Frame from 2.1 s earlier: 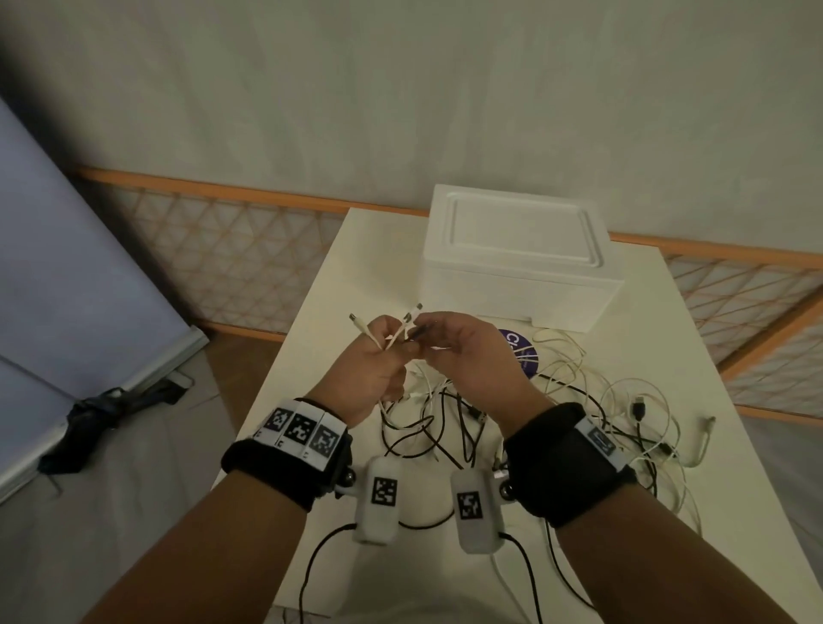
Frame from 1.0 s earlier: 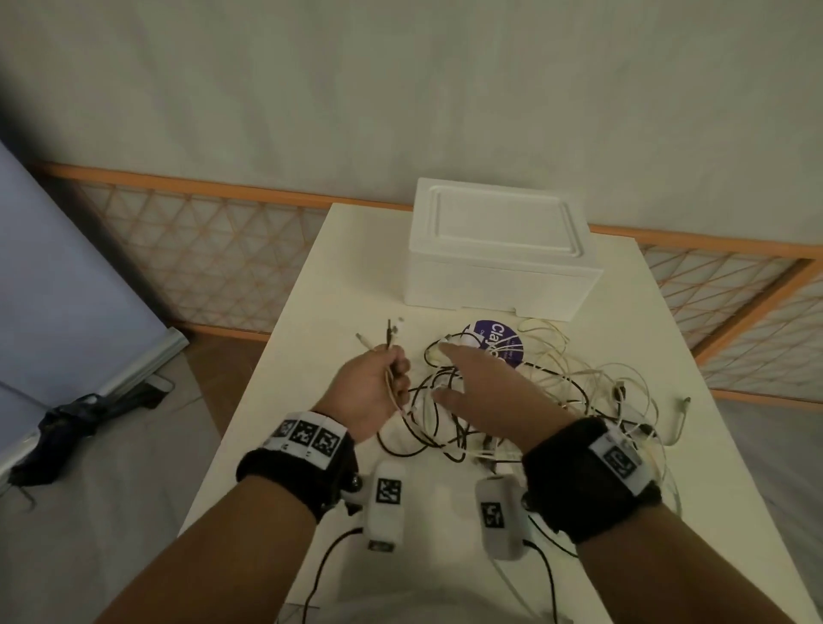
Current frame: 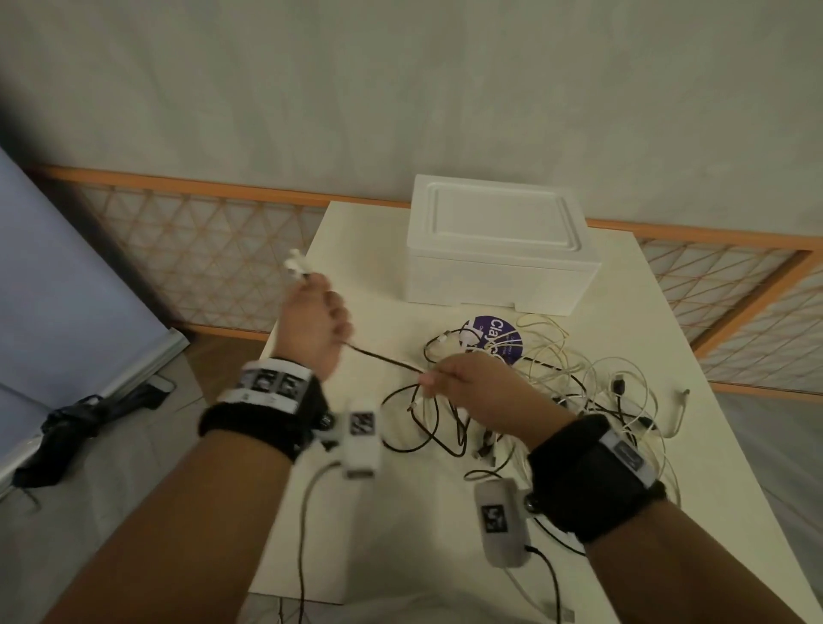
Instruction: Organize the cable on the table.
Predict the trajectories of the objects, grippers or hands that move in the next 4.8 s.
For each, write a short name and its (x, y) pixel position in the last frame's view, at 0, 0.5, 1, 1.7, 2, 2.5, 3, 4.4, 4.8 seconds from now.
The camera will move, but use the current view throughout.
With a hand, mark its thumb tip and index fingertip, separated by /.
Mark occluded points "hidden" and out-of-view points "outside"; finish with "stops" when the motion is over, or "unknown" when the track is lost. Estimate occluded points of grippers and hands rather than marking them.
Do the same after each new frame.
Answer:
bunch of white and black cables: (379, 358) (434, 381) (396, 373) (474, 391) (457, 446) (489, 367) (462, 432) (444, 566) (438, 500)
left hand: (320, 283)/(331, 289) (442, 354)/(431, 379) (369, 343)/(359, 361) (424, 359)/(418, 382) (447, 361)/(459, 372) (499, 364)/(515, 385) (292, 397)/(290, 416) (428, 467)/(438, 485) (416, 423)/(431, 418)
right hand: (422, 371)/(431, 391) (438, 370)/(460, 369) (547, 417)/(569, 338) (537, 379)/(573, 410) (662, 374)/(664, 361) (473, 343)/(475, 300) (598, 411)/(629, 438) (478, 478)/(481, 479) (463, 472)/(454, 462)

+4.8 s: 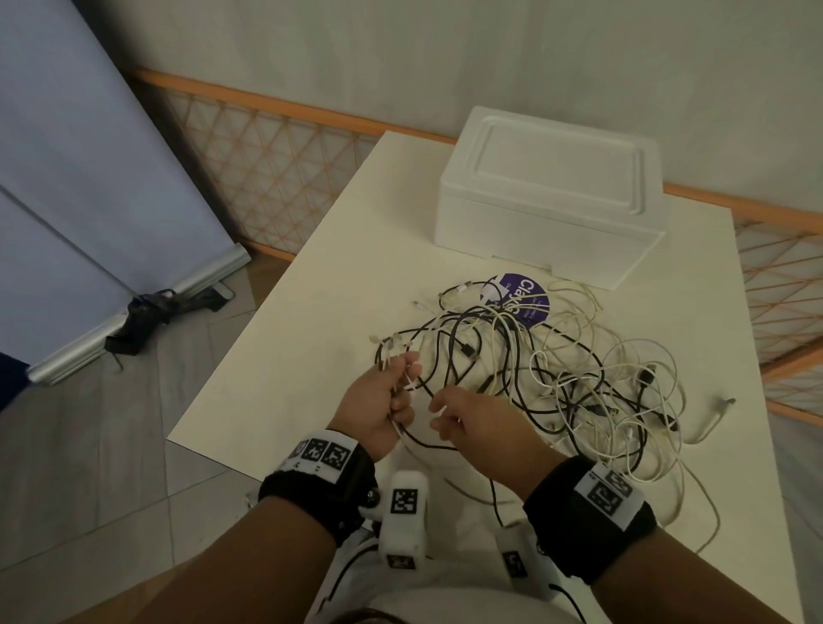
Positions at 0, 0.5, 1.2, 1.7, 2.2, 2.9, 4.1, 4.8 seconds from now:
bunch of white and black cables: (405, 435) (411, 424) (456, 355) (424, 376) (464, 348) (422, 394) (436, 368) (405, 342)
left hand: (401, 360)/(417, 358) (414, 345)/(423, 331) (474, 356)/(473, 364) (389, 264)/(399, 268) (476, 340)/(480, 357) (415, 321)/(409, 331) (437, 310)/(453, 312) (401, 302)/(427, 296)
right hand: (434, 416)/(430, 405) (445, 414)/(434, 402) (480, 340)/(481, 333) (496, 372)/(494, 382) (533, 297)/(556, 269) (495, 318)/(491, 335) (440, 343)/(437, 347) (408, 307)/(402, 302)

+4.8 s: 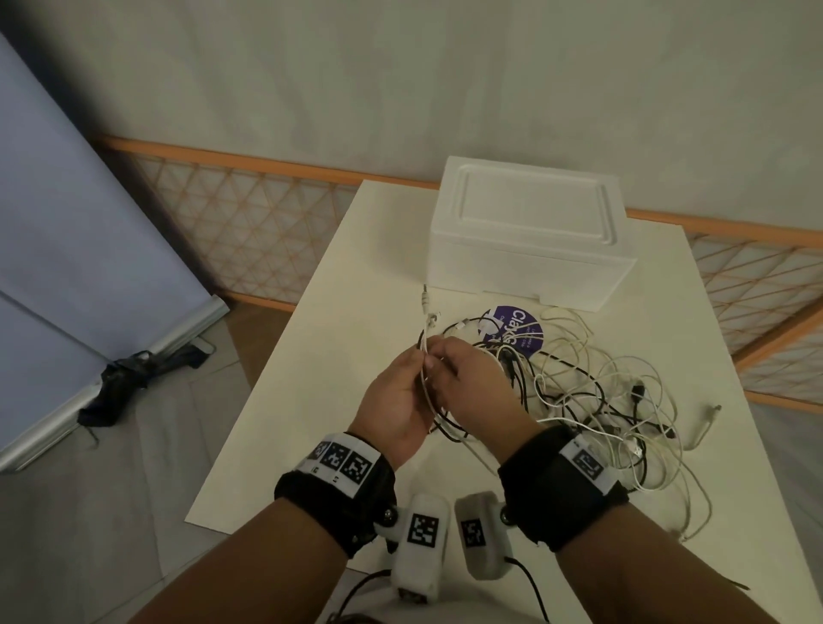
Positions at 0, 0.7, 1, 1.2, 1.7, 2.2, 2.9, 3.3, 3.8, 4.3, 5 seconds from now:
bunch of white and black cables: (430, 392) (437, 426) (467, 439) (492, 484) (473, 502) (457, 483) (492, 435) (491, 433) (506, 422) (492, 422) (510, 445)
tangle of black and white cables: (553, 386) (553, 386) (553, 386) (553, 386) (553, 386) (553, 386) (560, 368) (556, 368) (556, 366) (531, 379) (547, 388)
left hand: (420, 355)/(445, 347) (407, 365)/(415, 380) (350, 382)/(353, 388) (397, 398)/(401, 413) (439, 420)/(430, 447) (455, 417)/(469, 416) (512, 393)/(515, 400) (479, 365)/(499, 380) (499, 364)/(512, 374) (475, 358)/(487, 364) (503, 383)/(514, 395)
right hand: (428, 359)/(420, 354) (425, 445)/(440, 440) (563, 446)/(597, 478) (620, 499)/(636, 512) (507, 436)/(494, 433) (508, 436)/(492, 433) (525, 365)/(520, 384) (524, 372)/(521, 364) (537, 408)/(528, 407) (554, 419)/(539, 413) (567, 466)/(560, 472)

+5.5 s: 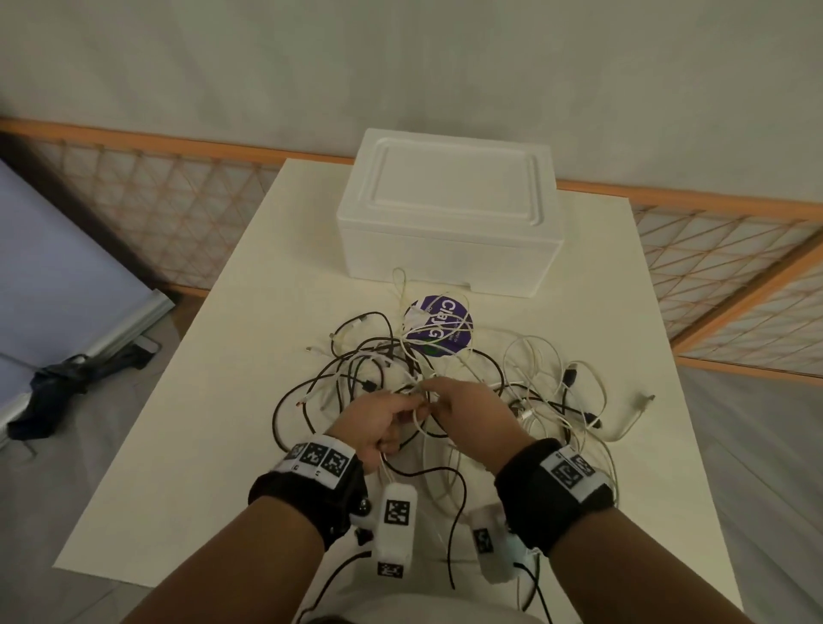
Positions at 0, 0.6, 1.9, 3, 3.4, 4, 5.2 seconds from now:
bunch of white and black cables: (409, 450) (415, 451) (441, 406) (438, 392) (424, 394) (420, 403) (318, 429)
tangle of black and white cables: (444, 380) (447, 373) (461, 366) (449, 366) (442, 374) (439, 370) (397, 372)
left hand: (419, 397)/(424, 410) (437, 398)/(431, 409) (446, 369)/(453, 374) (453, 343)/(447, 353) (416, 312)/(412, 332) (430, 361)/(440, 362) (252, 342)/(263, 356)
right hand: (437, 404)/(418, 387) (440, 412)/(427, 398) (459, 420)/(458, 415) (458, 353)/(453, 354) (475, 350)/(472, 355) (425, 350)/(422, 353) (418, 370)/(437, 383)

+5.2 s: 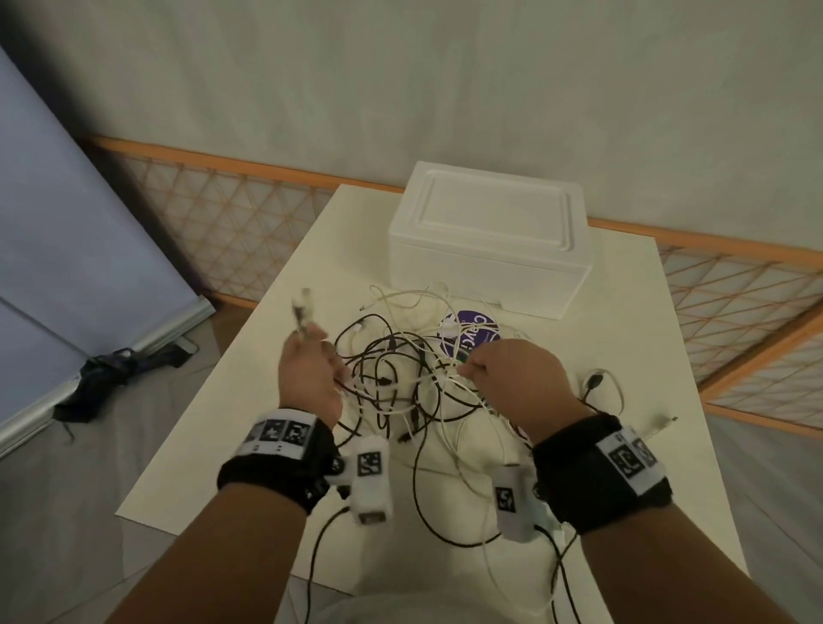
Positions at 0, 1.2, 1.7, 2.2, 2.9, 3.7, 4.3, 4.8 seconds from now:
bunch of white and black cables: (366, 405) (303, 479) (349, 439) (276, 405) (277, 412) (429, 422) (458, 402) (518, 514)
tangle of black and white cables: (431, 373) (445, 392) (453, 392) stops
left hand: (316, 325)/(326, 337) (203, 356)/(205, 373) (373, 370)/(364, 393) (276, 337)/(280, 347) (154, 334)/(142, 355) (449, 412)/(438, 430) (364, 355)/(350, 387) (424, 420)/(423, 432)
right hand: (458, 361)/(474, 376) (551, 404)/(562, 398) (376, 393)/(372, 373) (409, 450)/(421, 385) (370, 431)/(406, 438) (418, 429)/(442, 430) (561, 433)/(601, 459) (774, 468)/outside

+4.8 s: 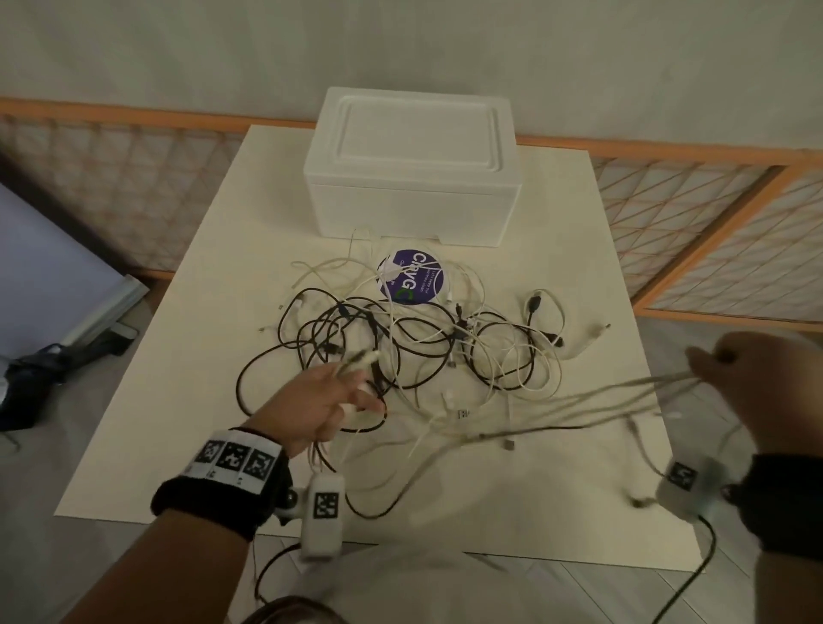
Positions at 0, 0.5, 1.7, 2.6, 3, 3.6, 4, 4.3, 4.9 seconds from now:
bunch of white and black cables: (463, 437) (382, 473) (375, 371) (326, 400) (329, 415) (353, 411) (311, 422) (315, 425) (329, 392)
left hand: (362, 366)/(365, 378) (398, 392)/(382, 413) (387, 356)/(397, 370) (321, 312)/(313, 328) (290, 319)/(283, 334) (375, 332)/(368, 362) (259, 330)/(223, 354) (257, 327)/(254, 343) (282, 293)/(282, 333)
right hand: (686, 355)/(728, 392) (450, 400)/(446, 406) (385, 329)/(394, 320) (397, 324)/(413, 332) (449, 302)/(466, 322) (359, 367)/(372, 346) (459, 305)/(473, 308) (499, 286)/(517, 317) (348, 412)/(363, 411)

